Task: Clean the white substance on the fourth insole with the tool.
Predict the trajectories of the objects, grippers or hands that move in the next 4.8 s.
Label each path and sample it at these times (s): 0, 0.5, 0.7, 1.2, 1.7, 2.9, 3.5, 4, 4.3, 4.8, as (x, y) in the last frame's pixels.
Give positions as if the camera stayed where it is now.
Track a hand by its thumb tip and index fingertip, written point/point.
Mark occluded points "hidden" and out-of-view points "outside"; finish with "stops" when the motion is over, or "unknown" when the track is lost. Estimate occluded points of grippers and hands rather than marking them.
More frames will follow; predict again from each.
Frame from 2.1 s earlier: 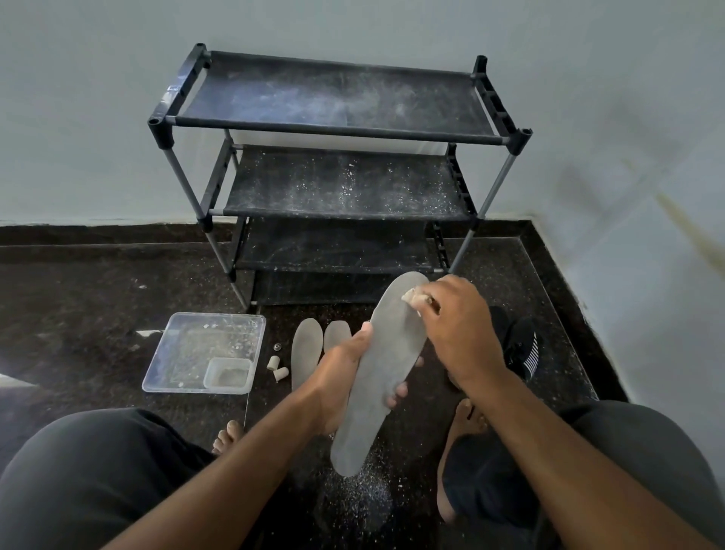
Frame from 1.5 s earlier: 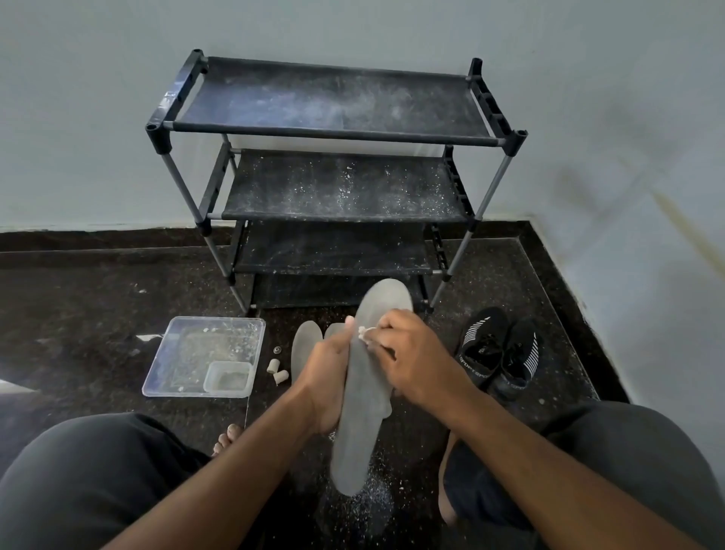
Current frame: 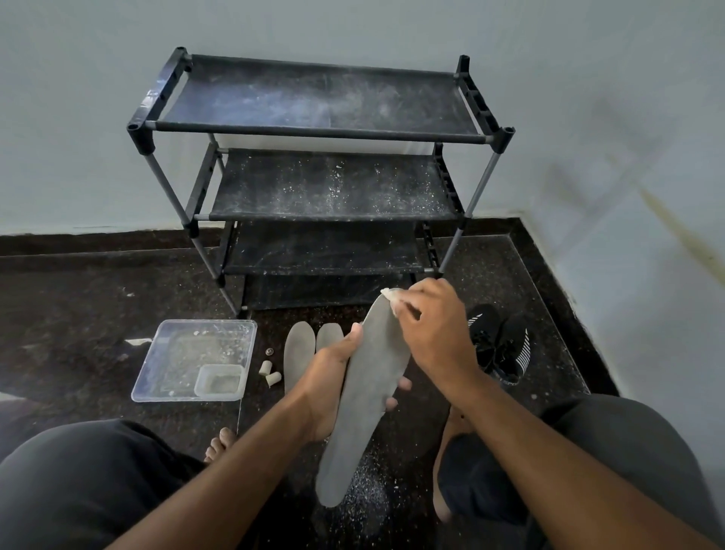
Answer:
long grey insole: (365, 391) (356, 392) (362, 390) (359, 382) (348, 377) (354, 362) (363, 358) (363, 357) (355, 353) (375, 350)
small crumpled white cleaning wad: (391, 295) (357, 328) (389, 291) (393, 293) (359, 331) (359, 322) (366, 302) (359, 308) (350, 321) (377, 298)
left hand: (359, 321)/(404, 350) (357, 323)/(400, 350) (358, 315)/(400, 345) (348, 311)/(394, 336) (339, 310)/(383, 333) (335, 303)/(381, 333) (345, 305)/(393, 335) (352, 309)/(395, 335) (343, 305)/(389, 330) (354, 310)/(398, 336)
right hand: (401, 299)/(393, 298) (362, 335)/(364, 347) (398, 297)/(394, 298) (395, 291)/(396, 308) (362, 332)/(368, 343) (362, 322)/(373, 338) (369, 314)/(367, 302) (372, 313)/(370, 314) (353, 326)/(351, 333) (383, 301)/(380, 300)

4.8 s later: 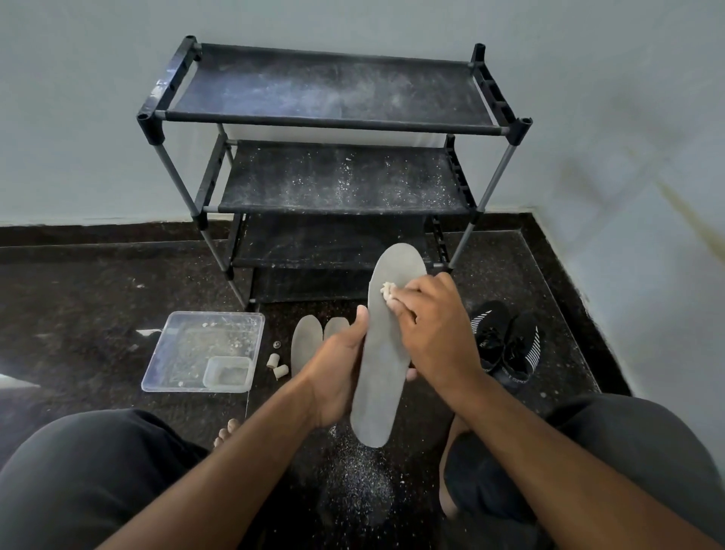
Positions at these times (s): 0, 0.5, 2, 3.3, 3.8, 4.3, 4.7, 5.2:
long grey insole: (385, 345) (366, 330) (352, 307) (355, 311) (360, 309) (372, 306) (359, 311) (362, 323)
small crumpled white cleaning wad: (389, 293) (363, 309) (326, 365) (327, 372) (340, 352) (363, 319) (349, 333) (373, 316)
left hand: (365, 304)/(409, 332) (346, 297)/(388, 316) (336, 296)/(378, 309) (340, 305)/(375, 308) (353, 302)/(381, 312) (361, 308)/(397, 322) (328, 289)/(383, 303) (348, 295)/(390, 315)
right hand: (394, 296)/(391, 295) (369, 313)/(370, 325) (331, 362)/(330, 367) (326, 373)/(337, 389) (344, 351)/(357, 371) (366, 324)/(373, 337) (350, 339)/(353, 342) (378, 313)/(386, 323)

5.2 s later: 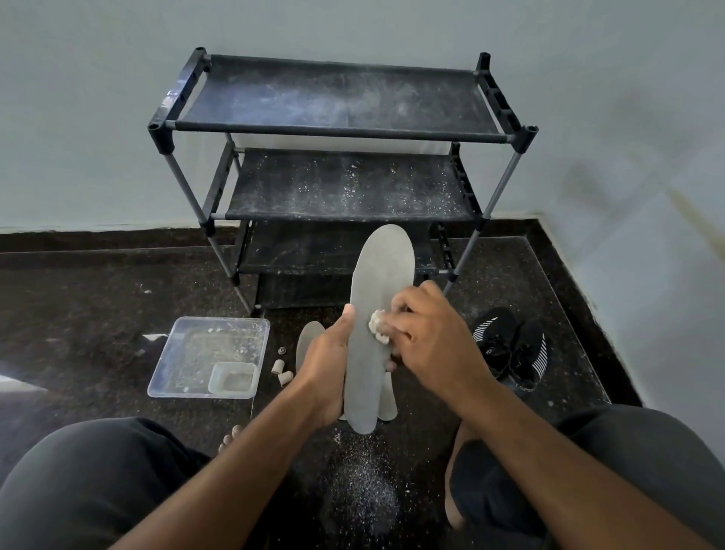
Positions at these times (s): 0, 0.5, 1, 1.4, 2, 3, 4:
long grey insole: (367, 331) (372, 340) (356, 359) (359, 362) (364, 364) (370, 385) (376, 395)
small crumpled white cleaning wad: (378, 324) (389, 311) (364, 337) (364, 334) (390, 308) (377, 322) (377, 315)
left hand: (354, 303)/(396, 322) (357, 308)/(396, 325) (338, 298)/(384, 330) (348, 304)/(394, 334) (355, 310)/(399, 327) (366, 316)/(408, 335) (375, 326)/(417, 346)
right hand: (383, 321)/(391, 331) (392, 315)/(393, 326) (365, 341)/(368, 345) (368, 341)/(374, 348) (393, 312)/(389, 302) (379, 330)/(378, 326) (381, 318)/(375, 313)

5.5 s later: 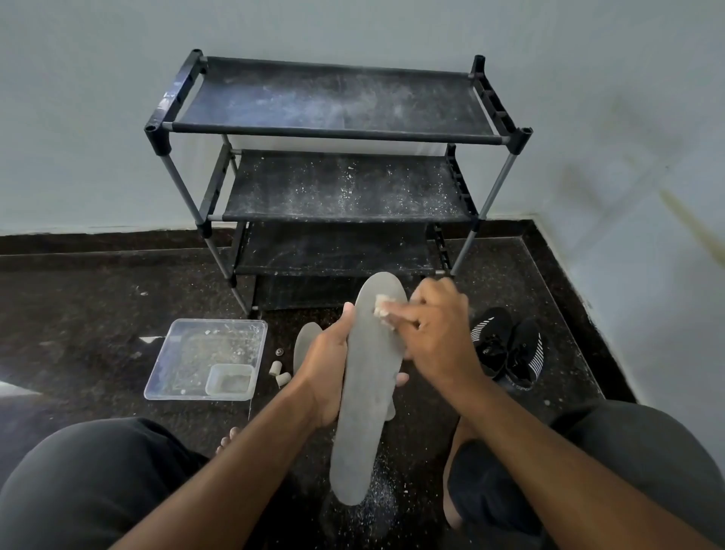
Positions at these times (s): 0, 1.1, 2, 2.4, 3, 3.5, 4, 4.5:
long grey insole: (369, 386) (375, 363) (366, 352) (377, 364) (379, 345) (363, 327) (357, 316) (359, 318)
small crumpled white cleaning wad: (383, 307) (395, 307) (392, 308) (383, 309) (384, 313) (352, 353) (358, 341) (362, 341)
left hand: (354, 299)/(406, 329) (352, 302)/(396, 320) (341, 297)/(389, 317) (359, 306)/(410, 332) (367, 305)/(409, 331) (342, 303)/(389, 320) (331, 300)/(372, 318) (334, 306)/(372, 325)
right hand: (384, 309)/(380, 304) (401, 303)/(400, 308) (400, 310)/(396, 309) (385, 308)/(383, 307) (390, 307)/(388, 314) (344, 346)/(344, 349) (357, 340)/(363, 345) (359, 335)/(366, 339)

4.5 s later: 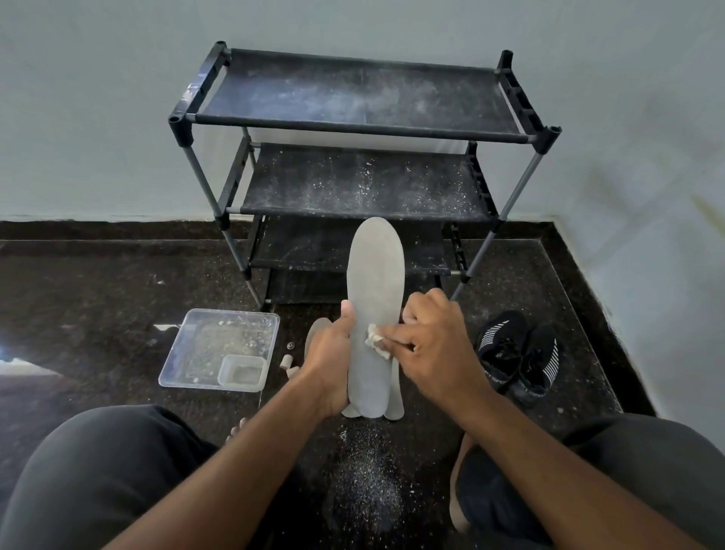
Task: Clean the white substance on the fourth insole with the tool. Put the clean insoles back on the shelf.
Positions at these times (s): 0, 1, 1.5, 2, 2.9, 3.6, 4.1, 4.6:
long grey insole: (373, 316) (364, 308) (349, 304) (357, 344) (429, 366) (417, 360) stops
small crumpled white cleaning wad: (376, 340) (365, 362) (353, 380) (399, 356) (450, 377) (432, 383) (396, 373) (367, 377)
left hand: (349, 304)/(386, 324) (334, 299)/(389, 319) (322, 293)/(386, 311) (328, 329)/(374, 360) (406, 369)/(406, 383) (381, 390)/(386, 393) (342, 390)/(350, 390) (302, 385)/(306, 378)
right hand: (374, 333)/(381, 338) (358, 356)/(372, 378) (346, 372)/(359, 394) (393, 355)/(394, 363) (447, 371)/(451, 375) (437, 371)/(444, 370) (392, 367)/(394, 369) (359, 374)/(369, 376)

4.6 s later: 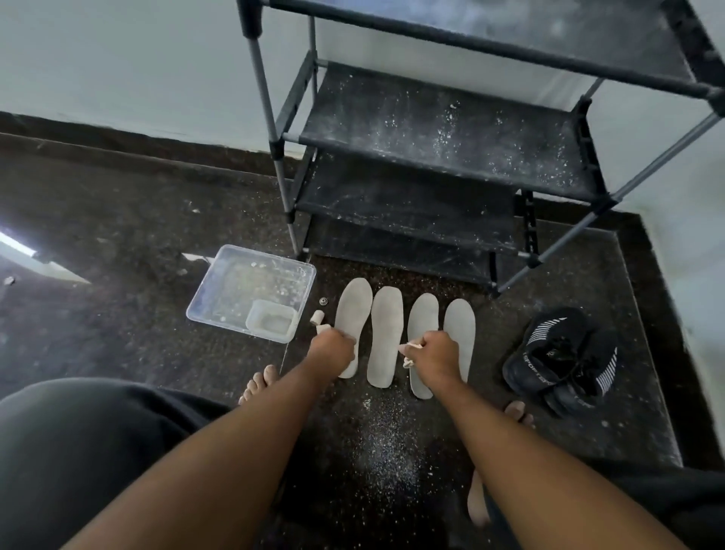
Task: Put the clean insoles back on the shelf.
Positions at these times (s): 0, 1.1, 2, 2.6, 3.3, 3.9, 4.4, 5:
small crumpled white cleaning wad: (409, 354) hidden (278, 329) stops
curved grey insole with rounded toe: (351, 322) (351, 322) (351, 322) (357, 326) (361, 311) (365, 250) (343, 186) (343, 155)
pale insole with squared toe: (385, 337) (385, 337) (385, 337) (382, 328) (387, 316) (414, 243) (409, 196) (408, 166)
left hand: (338, 349)/(340, 342) (278, 395)/(272, 377) (337, 323)/(332, 320) (345, 321)/(335, 313) (341, 307)/(346, 304) (345, 232)/(353, 230) (329, 167)/(340, 171) (337, 132)/(335, 144)
right hand: (402, 350)/(416, 356) (278, 324)/(278, 323) (397, 329)/(407, 328) (389, 334)/(402, 324) (395, 327)/(398, 332) (421, 248)/(419, 251) (421, 197)/(423, 204) (409, 162)/(415, 171)

